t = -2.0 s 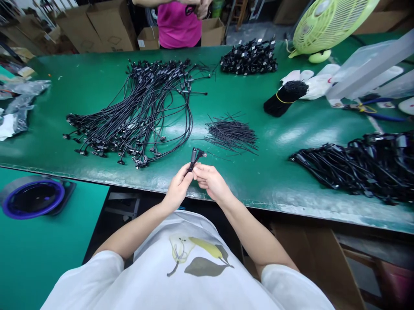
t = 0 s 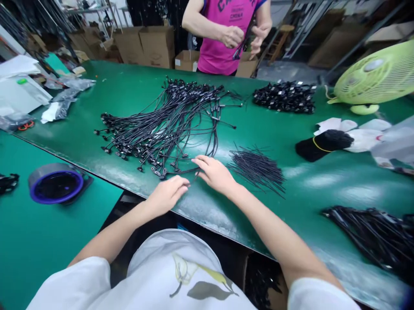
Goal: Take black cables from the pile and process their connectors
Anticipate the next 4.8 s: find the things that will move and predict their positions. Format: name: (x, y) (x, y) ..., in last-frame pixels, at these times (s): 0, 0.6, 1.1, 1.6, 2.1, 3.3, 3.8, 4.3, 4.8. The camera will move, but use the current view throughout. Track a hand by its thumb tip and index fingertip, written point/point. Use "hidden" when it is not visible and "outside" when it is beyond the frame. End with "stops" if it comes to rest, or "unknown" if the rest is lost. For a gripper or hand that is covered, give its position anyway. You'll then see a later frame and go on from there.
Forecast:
black cable with connectors: (206, 164) (176, 116) (178, 182) (190, 172) (186, 173) (199, 187) (202, 216) (212, 214) (215, 216)
left hand: (184, 185)/(188, 184) (122, 170)/(125, 181) (170, 190)/(176, 186) (156, 183)/(161, 188) (153, 175)/(160, 169) (194, 192)/(193, 209) (206, 232)/(200, 237) (216, 225)/(211, 232) (218, 219)/(217, 225)
right hand: (203, 168)/(199, 161) (219, 73)/(219, 79) (184, 181)/(192, 182) (251, 167)/(241, 162) (234, 210)/(231, 210) (211, 186)/(203, 194) (212, 197)/(198, 196) (218, 195)/(211, 194) (226, 190)/(220, 194)

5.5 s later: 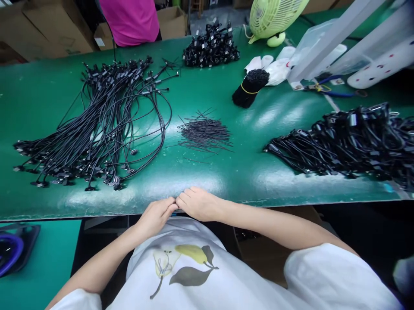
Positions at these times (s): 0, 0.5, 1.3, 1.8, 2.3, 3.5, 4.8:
black cable with connectors: (177, 206) (157, 181) (158, 200) (154, 214) (151, 183) (149, 190) hidden
black twist tie: hidden hidden hidden hidden (153, 187) (154, 195) hidden
left hand: (177, 206)/(173, 215) (156, 186)/(160, 193) (161, 200)/(159, 208) (158, 212)/(156, 212) (145, 189)/(158, 178) (149, 191)/(155, 184) (106, 153)/(104, 151)
right hand: (179, 207)/(183, 206) (195, 131)/(195, 132) (156, 211)/(158, 206) (160, 215)/(166, 209) (153, 193)/(159, 196) (156, 193)/(171, 205) (236, 139)/(224, 140)

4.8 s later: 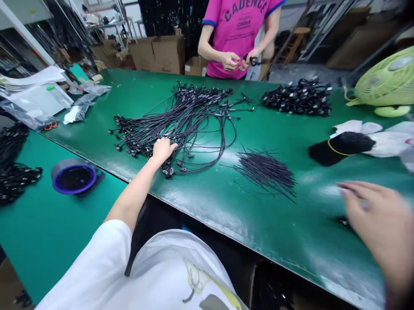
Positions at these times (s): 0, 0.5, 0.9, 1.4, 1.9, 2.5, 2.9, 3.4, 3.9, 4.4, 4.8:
black cable with connectors: hidden (205, 154) (216, 115) (210, 178) (197, 165) (208, 190) (209, 193) (191, 189) (197, 178) (204, 190) (209, 196)
left hand: (174, 145)/(171, 143) (180, 168)/(183, 168) (163, 158)/(164, 163) (205, 190)/(209, 192) (150, 157)/(161, 157) (203, 188)/(204, 197) (207, 197)/(205, 204) (188, 177)/(193, 181) (195, 184)/(196, 191) (200, 196)/(200, 205) (204, 202)/(202, 211)
right hand: (323, 190)/(300, 185) (217, 126)/(213, 124) unknown

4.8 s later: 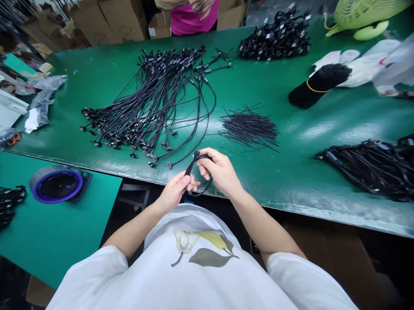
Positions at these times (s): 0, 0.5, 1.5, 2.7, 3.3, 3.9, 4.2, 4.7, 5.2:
black cable with connectors: (194, 167) (191, 167) (203, 169) (207, 179) (212, 187) (214, 167) (221, 164) (207, 180) (203, 179)
black twist tie: hidden hidden hidden hidden hidden (264, 144) (214, 165) hidden hidden
left hand: (190, 174)/(191, 182) (183, 167)/(190, 178) (207, 184)/(206, 181) (211, 182)/(206, 190) (213, 187)/(209, 195) (212, 172)/(209, 182) (220, 167)/(224, 163) (212, 179)/(214, 184) (206, 185)/(213, 172)
right hand: (199, 159)/(193, 158) (205, 151)/(199, 162) (194, 152)/(197, 151) (211, 182)/(209, 184) (214, 189)/(216, 191) (270, 145)/(266, 146) (230, 171)/(226, 173) (209, 186)/(206, 182) (209, 177)/(209, 184)

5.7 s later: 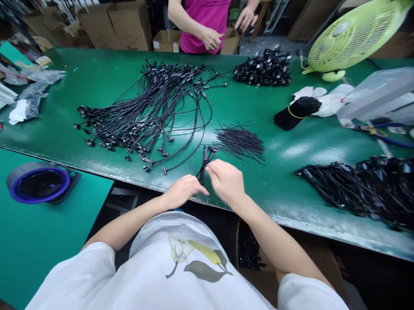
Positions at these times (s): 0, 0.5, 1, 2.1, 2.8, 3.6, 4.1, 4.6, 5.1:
black cable with connectors: (204, 166) (197, 175) (191, 175) (196, 171) (193, 170) (201, 172) (210, 173) (222, 175) (286, 167)
left hand: (201, 186)/(203, 196) (194, 180)/(194, 167) (198, 176)/(200, 169) (201, 179)/(200, 166) (194, 164)/(200, 165) (208, 176)/(205, 168) (203, 169)/(206, 190) (215, 168)/(211, 192) (199, 176)/(195, 165)
right hand: (206, 169)/(206, 177) (202, 175)/(203, 181) (209, 174)/(210, 181) (209, 168)/(206, 165) (208, 162)/(204, 162) (209, 164)/(202, 154) (219, 155)/(211, 153) (233, 153)/(232, 148) (280, 166)/(279, 167)

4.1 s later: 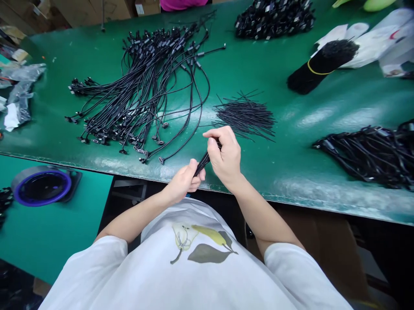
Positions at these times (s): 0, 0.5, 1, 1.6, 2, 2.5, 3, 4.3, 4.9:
black cable with connectors: (204, 160) (219, 160) (297, 141) hidden hidden hidden hidden hidden hidden
black cable with connectors: (200, 119) (200, 119) (200, 119) (188, 120) (193, 113) (165, 46) (179, 53) (173, 148) (179, 146)
left hand: (196, 156)/(202, 178) (210, 153)/(208, 179) (195, 162)/(192, 150) (178, 160)/(184, 164) (158, 158)/(159, 157) (117, 111)/(124, 119) (88, 116)/(99, 123) (151, 143)/(159, 147) (170, 150)/(175, 164)
right hand: (212, 138)/(203, 137) (230, 133)/(229, 127) (289, 140)/(288, 141) (331, 122)/(347, 89) (197, 105)/(194, 105) outside unknown

